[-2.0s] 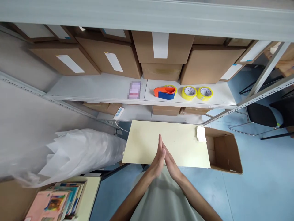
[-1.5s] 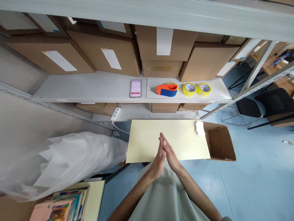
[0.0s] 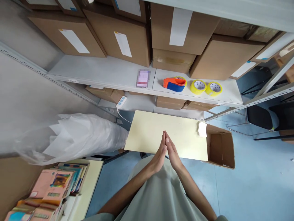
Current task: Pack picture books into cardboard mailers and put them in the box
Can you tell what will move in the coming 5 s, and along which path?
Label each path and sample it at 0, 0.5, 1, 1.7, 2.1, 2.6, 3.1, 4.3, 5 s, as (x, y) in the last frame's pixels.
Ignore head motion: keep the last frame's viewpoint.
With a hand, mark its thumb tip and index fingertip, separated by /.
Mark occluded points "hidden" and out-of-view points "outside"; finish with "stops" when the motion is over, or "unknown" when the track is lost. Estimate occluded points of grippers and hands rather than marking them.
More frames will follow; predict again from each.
pink picture book: (51, 185) (51, 185) (51, 185) (51, 185) (51, 185) (51, 185) (60, 183) (138, 134) (149, 125)
left hand: (166, 145)/(164, 133) (166, 143)/(166, 133) (177, 145)/(173, 136) (92, 192)/(96, 176) outside outside outside (127, 144)/(131, 141) (145, 125)/(138, 112)
right hand: (166, 137)/(163, 130) (171, 141)/(165, 134) (177, 145)/(171, 135) (109, 183)/(110, 171) (48, 217)/(67, 200) (66, 187)/(73, 189) (75, 180)/(76, 182) (144, 132)/(147, 127) (158, 129)/(158, 129)

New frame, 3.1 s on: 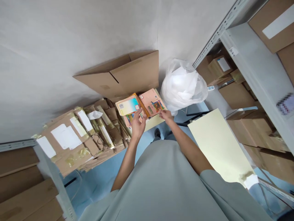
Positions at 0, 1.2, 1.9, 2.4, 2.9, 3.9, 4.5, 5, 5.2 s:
pink picture book: (153, 102) (271, 146) (271, 145) (270, 136) (272, 137) (272, 140) (270, 141) (255, 141) (249, 138)
left hand: (145, 114)/(143, 109) (263, 145)/(250, 141) (273, 143)/(270, 127) (269, 133)/(257, 127) (267, 130)/(262, 128) (269, 135)/(260, 131) (271, 135)/(257, 135) (266, 133)/(252, 133) (253, 141)/(253, 138)
right hand: (159, 109)/(160, 112) (290, 154)/(273, 146) (278, 156)/(264, 151) (281, 147)/(262, 145) (284, 146)/(272, 142) (280, 149)/(276, 145) (284, 150)/(268, 149) (272, 149)/(251, 145) (247, 145)/(241, 142)

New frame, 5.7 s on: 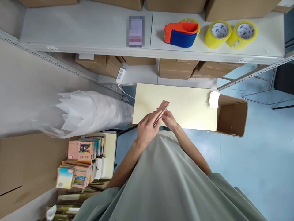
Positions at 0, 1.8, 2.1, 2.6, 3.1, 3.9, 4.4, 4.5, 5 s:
pink picture book: (161, 111) hidden (142, 94) stops
white foam wrapping sheet: hidden hidden hidden hidden (52, 117) (63, 99) (135, 102) (145, 103) (174, 107)

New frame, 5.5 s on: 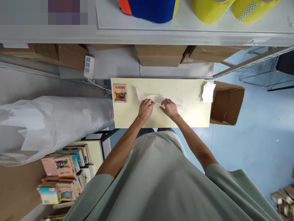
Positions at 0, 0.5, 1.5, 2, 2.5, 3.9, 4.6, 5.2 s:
pink picture book: (120, 93) (120, 93) (120, 93) (120, 93) (120, 93) (120, 93) (165, 103) (172, 105)
white foam wrapping sheet: (158, 100) (155, 107) (158, 106) (161, 104) stops
left hand: (152, 105)/(156, 105) (149, 117)/(152, 118) (150, 115)/(147, 100) (151, 115)/(148, 98) (147, 115)/(142, 98) (123, 99)/(116, 98) (160, 104)/(158, 108) (168, 108)/(167, 111)
right hand: (161, 106)/(160, 105) (160, 106)/(161, 100) (168, 112)/(174, 101) (173, 114)/(181, 102) (175, 112)/(179, 103) (173, 115)/(177, 107) unknown

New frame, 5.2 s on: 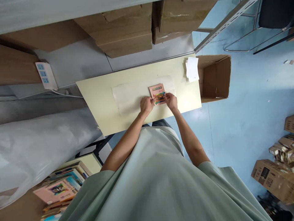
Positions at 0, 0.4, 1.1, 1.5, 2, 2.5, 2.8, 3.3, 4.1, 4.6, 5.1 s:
pink picture book: (158, 94) (156, 95) (158, 94) (155, 93) (156, 93) (156, 93) (154, 92) (152, 93) (144, 97) stops
white foam wrapping sheet: (142, 94) (142, 94) (143, 93) (139, 95) (138, 94) (137, 94) (135, 95) (131, 97) (132, 97) stops
left hand: (155, 99)/(154, 102) (153, 99)/(152, 102) (154, 98)/(153, 101) (153, 97)/(152, 99) (156, 100)/(151, 98) (162, 100)/(157, 97) (160, 102)/(156, 98) (155, 103)/(155, 102) (140, 106)/(142, 108) (142, 107)/(142, 99) (142, 108)/(140, 99)
right hand: (163, 94)/(164, 96) (164, 95)/(164, 96) (170, 97)/(171, 99) (157, 100)/(156, 100) (161, 89)/(163, 87) (159, 86)/(161, 84) (158, 83)/(157, 77) (155, 87)/(150, 85) (145, 85)/(143, 84) (151, 91)/(153, 84) (151, 98)/(153, 99)

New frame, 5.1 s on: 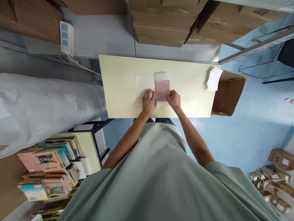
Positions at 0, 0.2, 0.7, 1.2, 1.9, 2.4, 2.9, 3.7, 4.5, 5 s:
pink picture book: (162, 90) (160, 89) (147, 88) (147, 89) (122, 81) (115, 80) stops
white foam wrapping sheet: (153, 87) (151, 87) (146, 86) (146, 88) (121, 79) (115, 79) stops
left hand: (155, 101)/(156, 92) (148, 100)/(150, 93) (139, 100)/(139, 89) (144, 96)/(140, 95) (116, 90)/(118, 87) (109, 101)/(112, 94) (96, 135)/(95, 128) (49, 219)/(53, 208) outside unknown
right hand: (167, 95)/(168, 96) (164, 95)/(163, 94) (141, 96)/(141, 93) (153, 96)/(154, 91) (130, 89)/(131, 82) (128, 96)/(127, 93) (128, 115)/(127, 114) (49, 204)/(58, 187) outside/(49, 219) outside

